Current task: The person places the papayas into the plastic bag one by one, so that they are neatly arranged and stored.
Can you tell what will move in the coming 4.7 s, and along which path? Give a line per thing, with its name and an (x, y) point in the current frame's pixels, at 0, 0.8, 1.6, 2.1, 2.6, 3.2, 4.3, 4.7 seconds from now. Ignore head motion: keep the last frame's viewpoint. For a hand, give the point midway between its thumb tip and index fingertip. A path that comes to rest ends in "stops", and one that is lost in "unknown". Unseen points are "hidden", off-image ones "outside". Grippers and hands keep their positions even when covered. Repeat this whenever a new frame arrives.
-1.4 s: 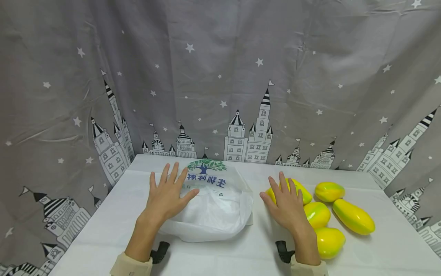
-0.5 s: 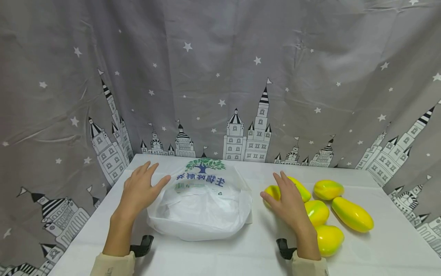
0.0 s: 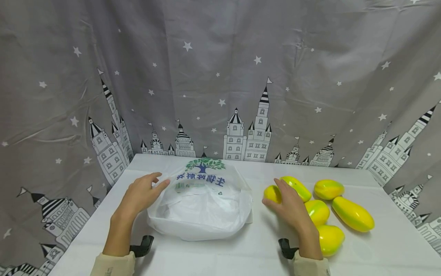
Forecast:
yellow-green papaya: (274, 195) (274, 195) (273, 196) (272, 198) (273, 198) (269, 192) (234, 190) (220, 193)
right hand: (261, 188) (263, 191) (264, 192) (262, 195) (263, 195) (259, 188) (224, 187) (209, 192)

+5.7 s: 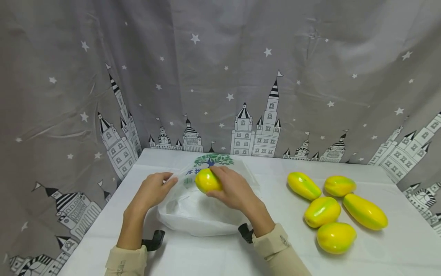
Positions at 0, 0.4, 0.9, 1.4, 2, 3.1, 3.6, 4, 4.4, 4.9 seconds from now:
yellow-green papaya: (209, 181) (205, 178) (199, 181) (198, 180) (198, 183) (197, 180) (198, 179) stops
right hand: (199, 180) (195, 177) (189, 179) (189, 178) (190, 180) (190, 178) (190, 179) (199, 186) (211, 190) (233, 196)

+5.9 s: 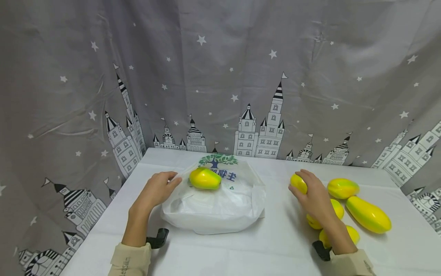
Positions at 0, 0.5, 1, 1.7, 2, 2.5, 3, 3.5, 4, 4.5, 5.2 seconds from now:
yellow-green papaya: (301, 185) (301, 185) (301, 184) (302, 185) (302, 185) (300, 185) (299, 185) (295, 179) (277, 178) (250, 188) (207, 194)
right hand: (284, 179) (288, 177) (291, 178) (293, 182) (293, 182) unknown

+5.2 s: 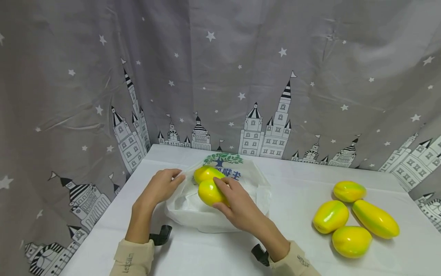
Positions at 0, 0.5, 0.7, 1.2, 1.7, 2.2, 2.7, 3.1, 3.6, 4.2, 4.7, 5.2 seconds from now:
yellow-green papaya: (214, 193) (203, 190) (200, 190) (199, 193) (200, 193) (201, 194) stops
right hand: (205, 191) (195, 186) (192, 186) (192, 190) (193, 190) (195, 191) (219, 204) (257, 217) (304, 223) (344, 209) (343, 190) (336, 190)

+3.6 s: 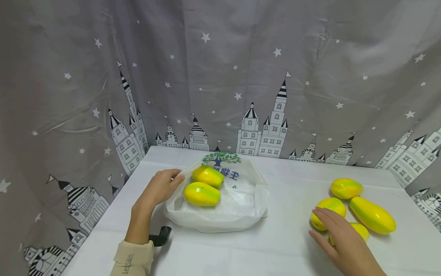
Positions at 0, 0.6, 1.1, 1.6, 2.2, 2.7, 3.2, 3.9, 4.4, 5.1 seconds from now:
yellow-green papaya: (347, 189) (347, 189) (347, 189) (343, 188) (344, 188) (344, 187) (349, 184) (340, 190) (320, 195) (284, 201)
right hand: (301, 221) (340, 206) (339, 187) (333, 187) (334, 188) (334, 188) (339, 181) (329, 186) (306, 194) (272, 198)

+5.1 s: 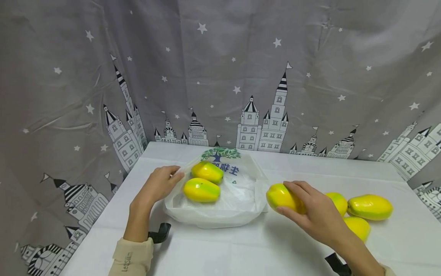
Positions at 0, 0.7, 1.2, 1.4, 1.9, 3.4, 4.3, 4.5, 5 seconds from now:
yellow-green papaya: (285, 199) (233, 187) (211, 188) (206, 190) (196, 201) (193, 209) stops
right hand: (272, 194) (220, 184) (199, 184) (195, 187) (183, 198) (182, 205) (231, 212) (246, 214) (283, 225)

